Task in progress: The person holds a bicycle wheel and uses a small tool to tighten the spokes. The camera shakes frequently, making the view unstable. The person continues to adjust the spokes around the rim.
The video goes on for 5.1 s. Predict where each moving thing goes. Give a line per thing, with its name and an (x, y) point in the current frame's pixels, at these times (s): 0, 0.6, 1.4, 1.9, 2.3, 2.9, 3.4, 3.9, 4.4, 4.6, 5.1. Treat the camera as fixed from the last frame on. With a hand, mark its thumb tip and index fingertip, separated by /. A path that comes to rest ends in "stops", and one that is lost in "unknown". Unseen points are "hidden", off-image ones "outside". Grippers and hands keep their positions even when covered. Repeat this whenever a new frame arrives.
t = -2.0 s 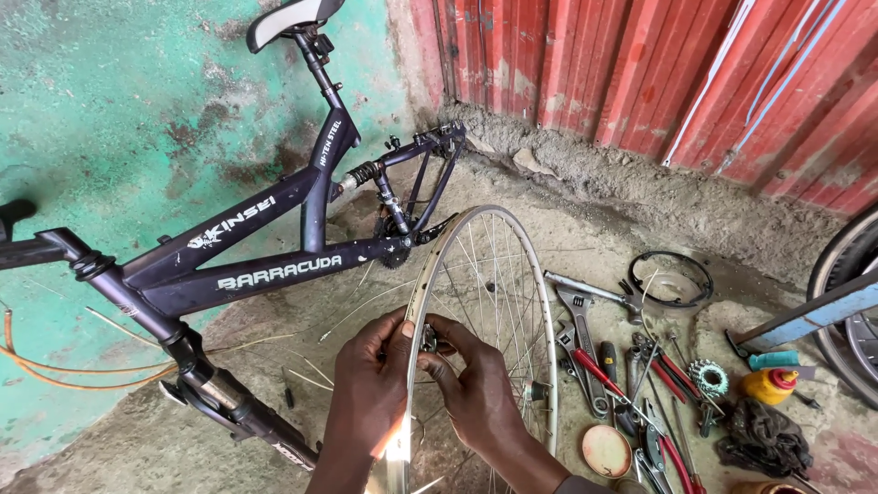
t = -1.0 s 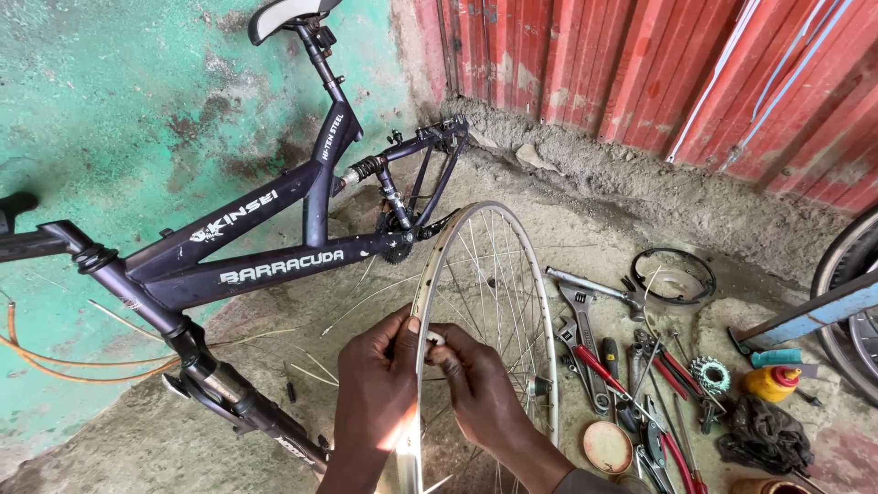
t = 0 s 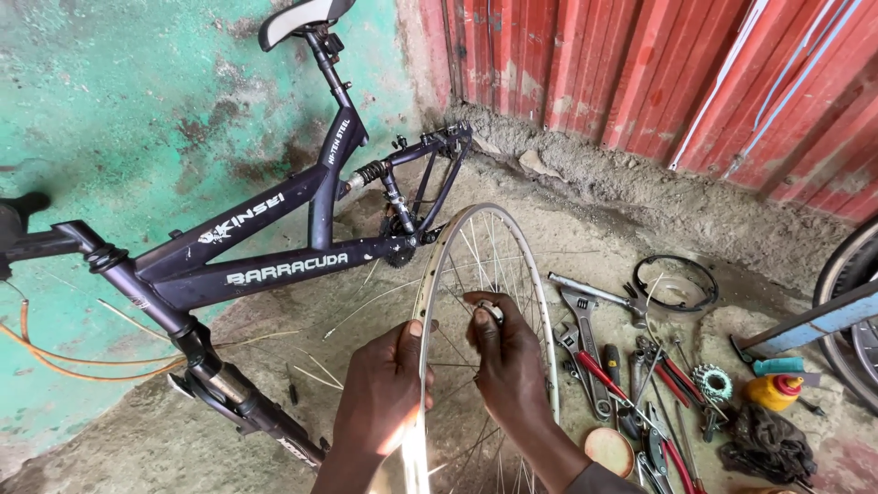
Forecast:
small round metal spoke wrench: (490, 312) (487, 327) (454, 319) (439, 331) (437, 328) (438, 328) (437, 332) (438, 330) (423, 354) (436, 343) (442, 332)
left hand: (417, 330)/(432, 332) (411, 326)/(433, 332) (409, 318)/(442, 317) (400, 326)/(405, 296) (407, 329)/(414, 300) (412, 328)/(419, 298) (408, 330)/(416, 302) (412, 330)/(423, 301) (396, 308)/(407, 329) (412, 322)/(432, 317) (414, 317)/(437, 321)
right hand: (480, 318)/(465, 300) (507, 302)/(468, 329) (446, 338)/(450, 303) (427, 354)/(437, 314) (423, 355)/(439, 307) (421, 355)/(442, 315) (421, 361)/(439, 324) (441, 334)/(431, 330) (411, 376)/(420, 338) (423, 369)/(431, 329) (426, 352)/(433, 317)

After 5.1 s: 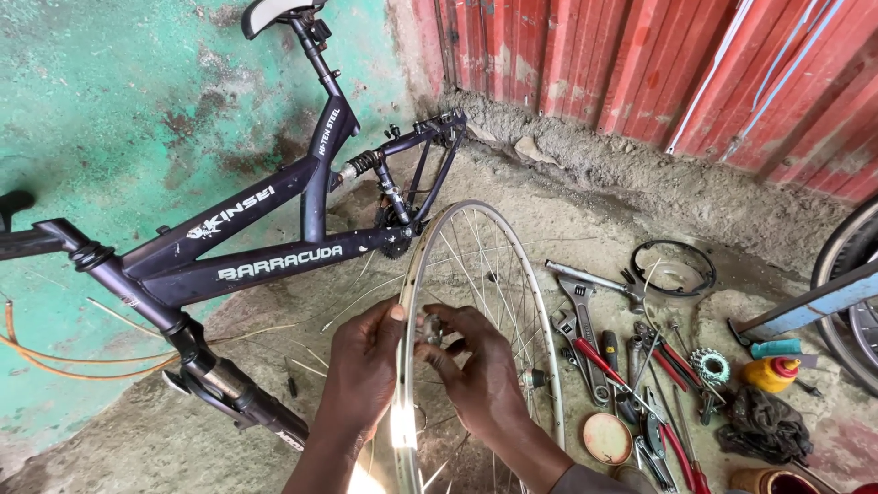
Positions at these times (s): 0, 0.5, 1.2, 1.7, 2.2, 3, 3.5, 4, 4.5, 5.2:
silver spoked bicycle wheel: (477, 362) (471, 362) (466, 356) (479, 363) (481, 366) (480, 359) (479, 357) (487, 346) (467, 354) (447, 363)
small round metal spoke wrench: (432, 329) (436, 337) (436, 329) (444, 337) (444, 335) (486, 313) (477, 307) (477, 320) (474, 327) (460, 330)
left hand: (402, 315)/(427, 318) (382, 319)/(390, 290) (391, 312)/(410, 310) (391, 324)/(426, 341) (396, 330)/(405, 313) (445, 331)/(457, 297) (433, 335)/(440, 328) (442, 350)/(462, 321) (440, 328)/(455, 303) (405, 321)/(414, 314)
right hand: (416, 350)/(423, 314) (423, 359)/(427, 320) (434, 340)/(435, 310) (428, 358)/(439, 319) (429, 359)/(441, 317) (481, 340)/(484, 298) (456, 332)/(478, 292) (463, 334)/(476, 312) (464, 333)/(470, 326) (446, 345)/(454, 324)

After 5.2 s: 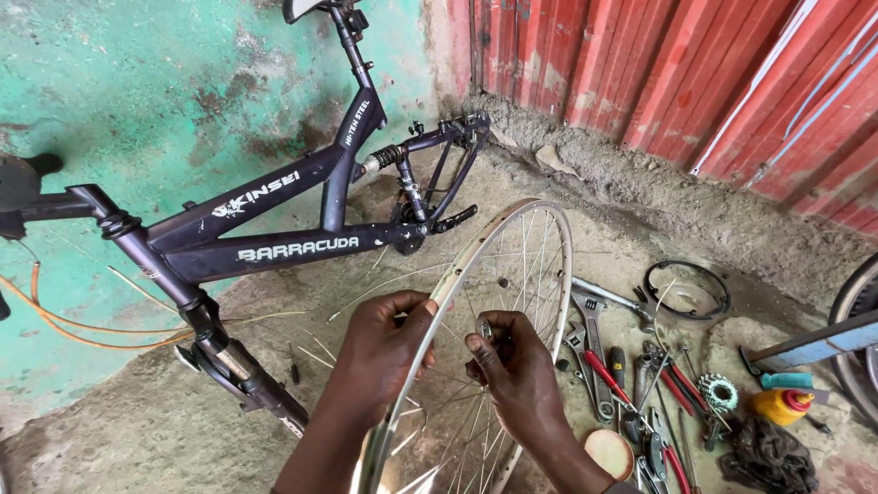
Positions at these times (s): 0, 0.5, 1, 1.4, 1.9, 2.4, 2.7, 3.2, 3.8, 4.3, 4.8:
silver spoked bicycle wheel: (473, 362) (486, 362) (492, 364) (493, 365) (487, 365) (484, 364) (488, 365) (484, 368) (488, 368) (488, 366) (479, 366)
small round metal spoke wrench: (486, 331) (464, 327) (462, 331) (458, 337) (459, 329) (462, 331) (465, 326) (460, 337) (466, 339) (465, 331) (457, 332)
left hand: (435, 317)/(442, 310) (446, 317)/(461, 313) (446, 318)/(449, 302) (446, 319)/(451, 306) (440, 317)/(446, 297) (442, 316)/(452, 309) (445, 315)/(451, 304) (444, 317)/(453, 313) (456, 320)/(461, 317) (450, 315)/(455, 310) (431, 300)/(448, 319)
right hand: (471, 345)/(479, 324) (443, 355)/(463, 311) (444, 356)/(456, 314) (465, 324)/(463, 319) (471, 327)/(463, 307) (459, 342)/(462, 309) (471, 332)/(460, 312) (454, 354)/(463, 309) (501, 324)/(463, 358) (463, 345)/(460, 332) (465, 345)/(462, 326)

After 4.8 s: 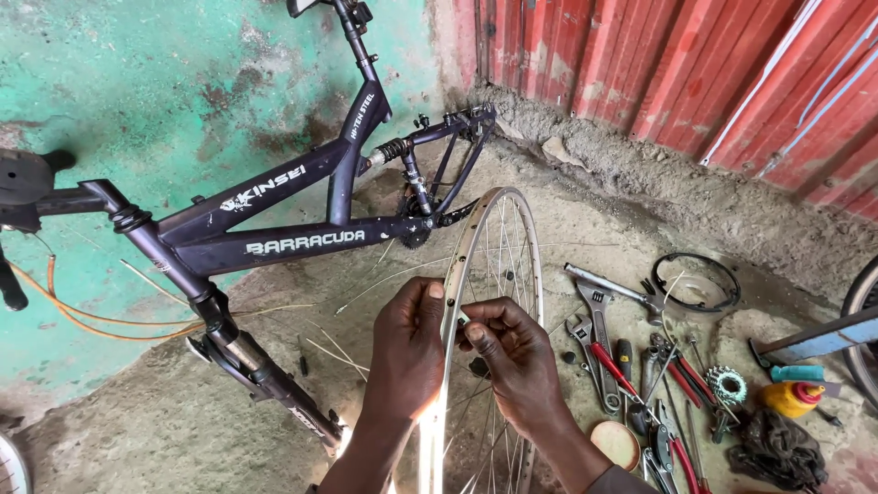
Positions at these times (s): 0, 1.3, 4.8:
left hand: (436, 289)/(454, 308) (455, 303)/(469, 302) (449, 421)/(459, 415)

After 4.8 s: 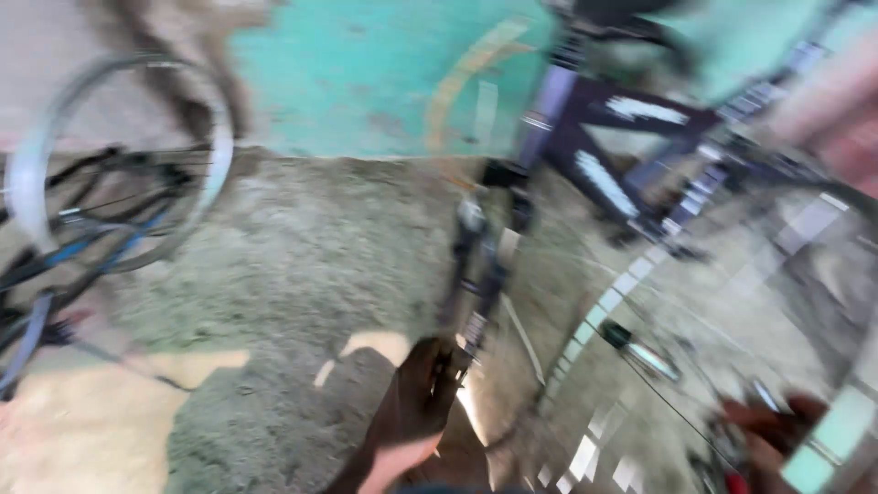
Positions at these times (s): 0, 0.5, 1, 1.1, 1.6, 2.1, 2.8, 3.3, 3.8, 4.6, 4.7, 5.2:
silver spoked bicycle wheel: hidden (461, 334) (464, 323) (456, 341) (460, 354) (445, 357) (472, 354) (480, 349) (481, 340) (469, 344) (471, 342) (478, 339)
small round metal spoke wrench: hidden hidden (493, 303) (504, 307) (485, 305) (477, 309) (442, 294) (439, 297) (441, 299) (435, 315) stops
left hand: (451, 380)/(461, 375) (467, 311)/(465, 295) (454, 312)/(466, 302) (450, 297)/(460, 290) (422, 312)/(428, 327) (399, 303)/(416, 306) (415, 282)/(421, 298) (418, 279)/(425, 274) (424, 281)/(432, 269) (418, 285)/(429, 257) (420, 281)/(428, 254) (415, 299)/(429, 304)

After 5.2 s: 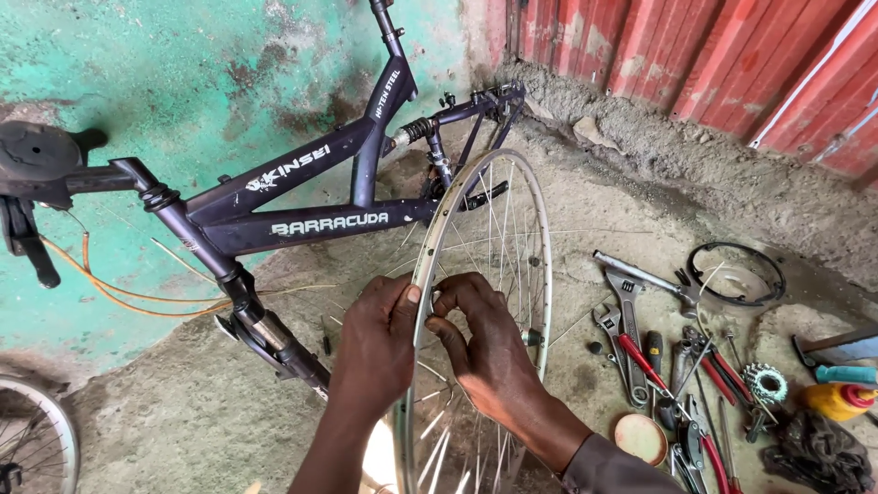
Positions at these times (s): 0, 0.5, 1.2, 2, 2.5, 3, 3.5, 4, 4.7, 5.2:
silver spoked bicycle wheel: (476, 329) (511, 329) (493, 326) (491, 328) (496, 327) (501, 327) (493, 326) stops
small round metal spoke wrench: (435, 302) (458, 303) (463, 285) (467, 284) (463, 289) (466, 285) (485, 272) (478, 281) (467, 287) (461, 295)
left hand: (411, 291)/(427, 296) (439, 287)/(451, 276) (443, 281)/(454, 275) (446, 279)/(458, 272) (446, 278)/(455, 277) (447, 278)/(458, 284) (443, 274)/(455, 275) (444, 276)/(455, 269) (449, 278)/(461, 277) (444, 276)/(457, 285)
right hand: (431, 323)/(441, 327) (456, 295)/(451, 297) (448, 309)/(463, 309) (461, 296)/(465, 289) (455, 309)/(469, 304) (462, 299)/(469, 297) (478, 295)/(484, 244) (473, 310)/(475, 262) (467, 293)/(464, 290) (459, 309)/(457, 292)

